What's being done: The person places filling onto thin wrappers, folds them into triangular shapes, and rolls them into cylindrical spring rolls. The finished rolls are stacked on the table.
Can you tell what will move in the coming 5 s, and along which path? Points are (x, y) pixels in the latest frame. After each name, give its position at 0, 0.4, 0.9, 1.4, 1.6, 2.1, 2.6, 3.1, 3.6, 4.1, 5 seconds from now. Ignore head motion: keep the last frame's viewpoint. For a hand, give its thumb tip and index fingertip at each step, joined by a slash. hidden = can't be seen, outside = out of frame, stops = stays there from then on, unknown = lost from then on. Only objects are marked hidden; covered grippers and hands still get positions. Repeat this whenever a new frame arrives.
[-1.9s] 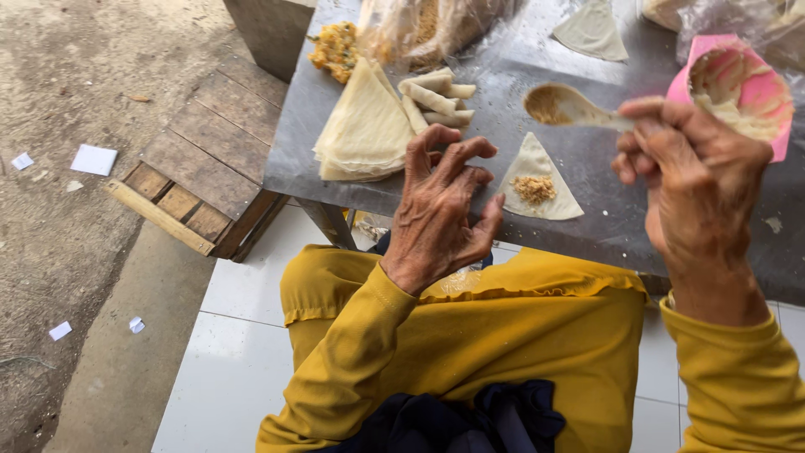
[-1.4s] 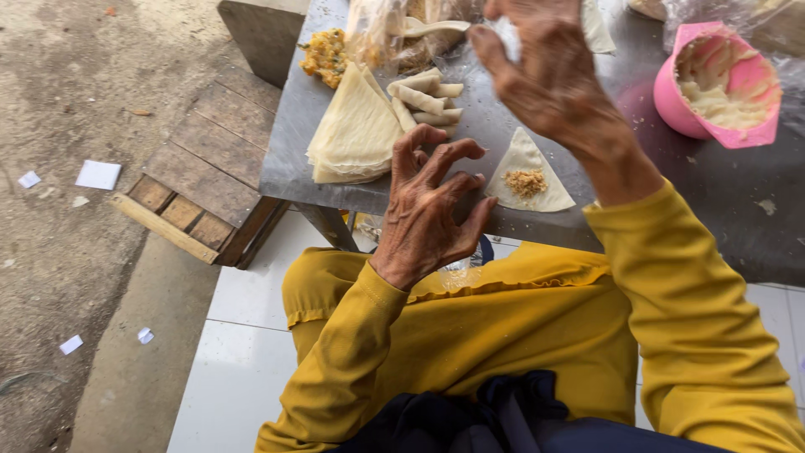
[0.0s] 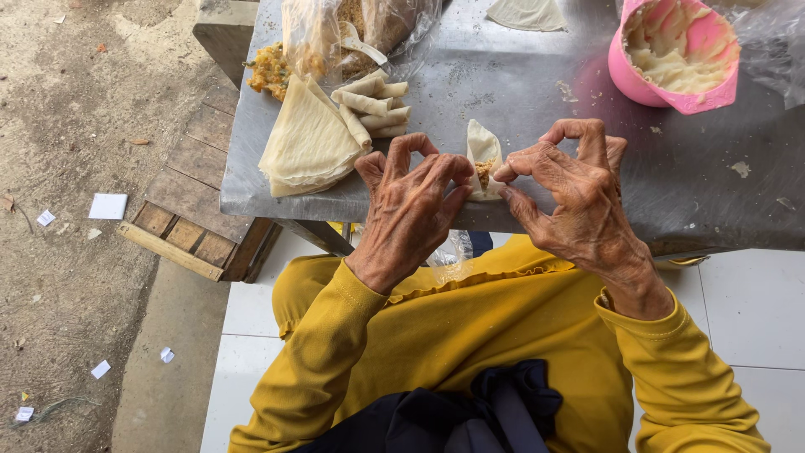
thin triangular spring roll wrapper: (484, 166) (482, 166) (479, 160) (480, 160) (480, 158) (480, 156) (481, 150) (480, 153) (479, 155) (478, 152) (477, 143)
left hand: (468, 193)/(466, 175) (469, 213)/(461, 198) (463, 198)/(469, 181) (465, 194)/(467, 176) (467, 183)/(464, 173) (469, 188)/(467, 172) (469, 166)/(469, 154) (461, 155)/(466, 146) (463, 159)/(470, 146) (456, 158)/(467, 144) (462, 176)/(464, 162)
right hand: (498, 196)/(501, 178) (498, 207)/(496, 187) (491, 211)/(493, 184) (486, 205)/(498, 188) (490, 204)/(496, 186) (493, 200)/(502, 178) (495, 159)/(495, 150) (494, 150)/(494, 139) (492, 158)/(493, 148) (491, 159)/(499, 142) (481, 169)/(486, 153)

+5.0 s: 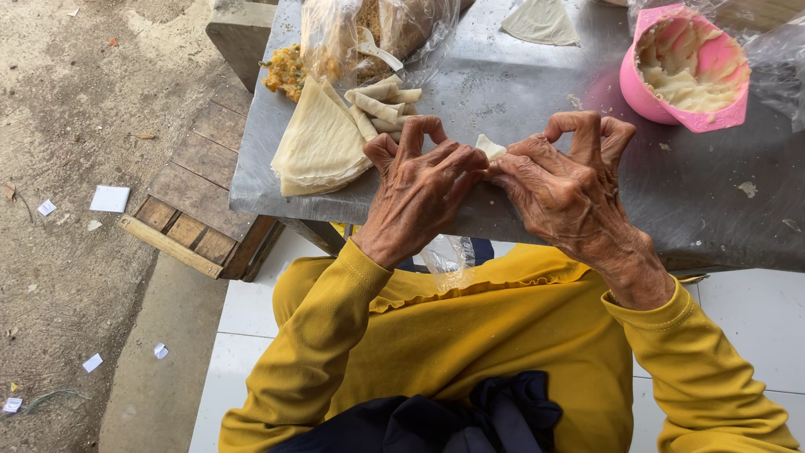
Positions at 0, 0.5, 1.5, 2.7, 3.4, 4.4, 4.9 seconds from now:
thin triangular spring roll wrapper: (491, 154) (487, 158) (487, 154) (491, 155) (482, 142) (468, 112) (456, 95)
left hand: (473, 185)/(477, 171) (467, 179)/(481, 160) (482, 189)/(484, 171) (476, 172)/(478, 158) (468, 183)/(470, 146) (396, 168)/(353, 107) (356, 169)/(299, 139)
right hand: (493, 179)/(499, 164) (501, 176)/(499, 162) (497, 178)/(500, 168) (499, 175)/(504, 154) (500, 147)/(497, 138) (488, 134)/(485, 103) (460, 110)/(466, 90)

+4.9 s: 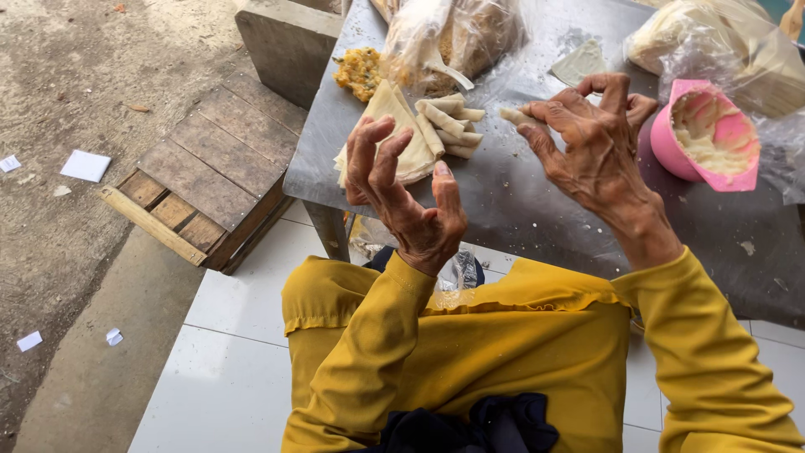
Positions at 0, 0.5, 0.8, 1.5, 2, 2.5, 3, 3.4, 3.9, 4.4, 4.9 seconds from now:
white plastic spoon: (447, 69) (447, 69) (447, 69) (447, 69) (447, 69) (447, 69) (447, 69) (447, 69) (455, 77) (453, 54) (485, 51)
thin triangular spring roll wrapper: (580, 64) (580, 64) (580, 64) (584, 63) (609, 26) (583, 93) (550, 175) (561, 190) (551, 198) stops
left hand: (435, 168)/(405, 129) (435, 165)/(411, 126) (448, 163)/(432, 125) (460, 165)/(446, 117) (467, 163)/(459, 116) (472, 162)/(469, 114) (532, 215)/(541, 176) (539, 219)/(526, 204) (541, 222)/(534, 186) (535, 221)/(531, 181) (536, 217)/(530, 185)
right hand: (521, 132)/(528, 115) (560, 85)/(562, 73) (594, 80)/(600, 78) (604, 84)/(617, 69) (638, 25)/(642, 37) unknown

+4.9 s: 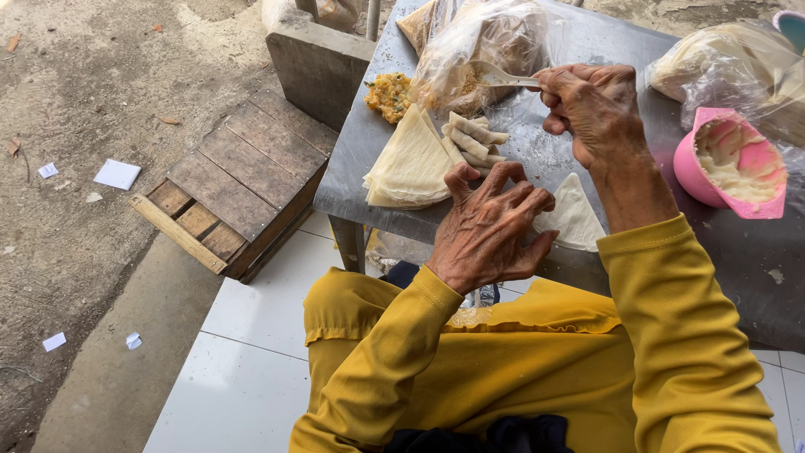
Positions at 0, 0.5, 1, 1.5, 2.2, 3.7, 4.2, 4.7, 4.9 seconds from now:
white plastic spoon: (506, 79) (483, 85) (591, 155) (618, 225) (625, 229) (489, 96) stops
left hand: (552, 240)/(547, 209) (551, 239)/(546, 209) (540, 248)/(544, 216) (543, 241)/(543, 227) (545, 236)/(542, 226) (554, 234)/(559, 225) (563, 241)/(569, 234) (559, 249)/(564, 242) (558, 242)/(571, 233)
right hand: (544, 75)/(538, 84) (513, 75)/(510, 91) (656, 161)/(641, 164) (672, 238)/(664, 231) (672, 251)/(674, 242) (598, 248)/(607, 248) (590, 251)/(594, 236) (583, 251)/(587, 239) (575, 258)/(586, 241)

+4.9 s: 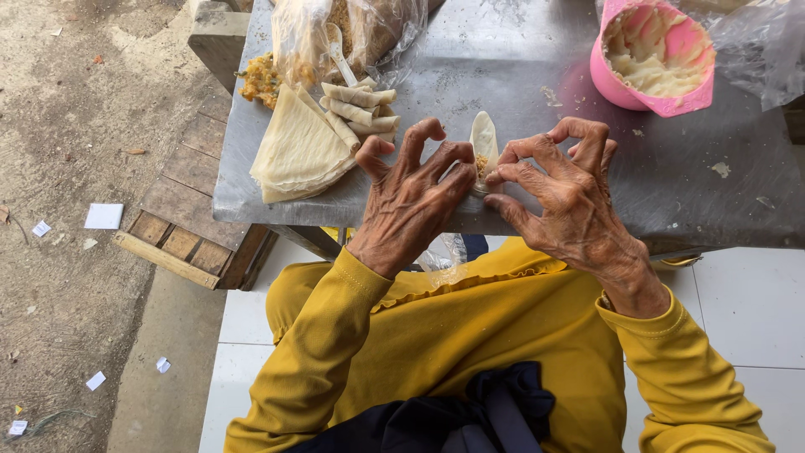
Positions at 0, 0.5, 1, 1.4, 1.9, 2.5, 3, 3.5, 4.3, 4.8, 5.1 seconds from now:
thin triangular spring roll wrapper: (483, 154) (486, 146) (487, 145) (485, 144) (486, 137) (485, 139) (486, 130) (485, 130) (482, 122) (478, 97) (480, 82)
left hand: (461, 192)/(470, 180) (476, 180)/(472, 164) (478, 152)/(479, 145) (475, 158)/(474, 152) (472, 161)/(477, 152) (474, 151)/(475, 143) (474, 154)/(476, 146) (473, 149)/(477, 138) (446, 147)/(471, 114) (391, 106)/(368, 71) (332, 166)/(258, 174)
right hand: (492, 203)/(496, 183) (499, 179)/(501, 166) (499, 154)/(505, 144) (496, 156)/(496, 142) (494, 169)/(494, 152) (491, 162)/(491, 144) (491, 160)/(495, 141) (494, 149)/(499, 139) (496, 140)/(489, 128) (469, 129)/(488, 87) (459, 103)/(485, 52)

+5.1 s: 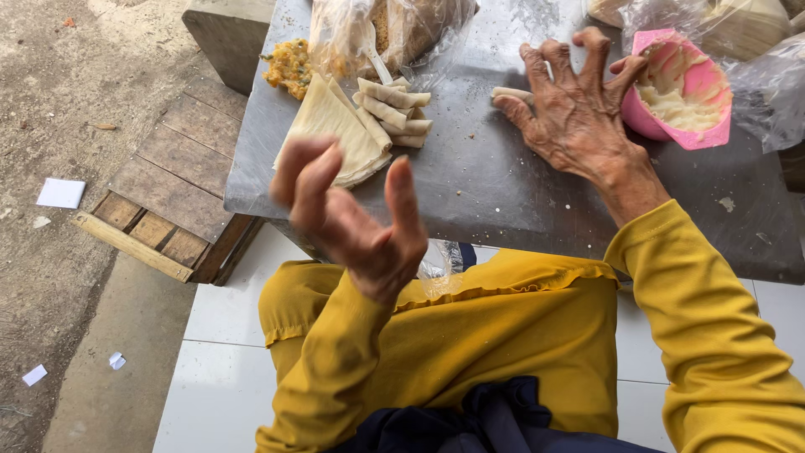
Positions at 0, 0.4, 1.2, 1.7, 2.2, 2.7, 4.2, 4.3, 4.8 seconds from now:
thin triangular spring roll wrapper: (512, 96) (466, 81) hidden hidden hidden hidden hidden hidden hidden
bunch of finished spring rolls: (391, 112) (391, 112) (392, 113) (409, 116) (410, 122) (430, 151) (431, 171) (426, 169) (419, 185)
left hand: (400, 157)/(336, 156) (354, 240)/(300, 253) (337, 208)/(285, 200) (345, 201)/(294, 179) (357, 203)/(312, 180) (395, 206)/(380, 177) (410, 220)/(379, 181) (402, 223)/(379, 182) (374, 234)/(343, 219)
right hand: (495, 112)/(525, 67) (461, 85)/(476, 78) (390, 149)/(351, 85) (407, 158)/(376, 90) (395, 150)/(369, 115) (428, 168)/(395, 123) (430, 202)/(402, 143) (414, 219)/(397, 146) (397, 210)/(393, 167)

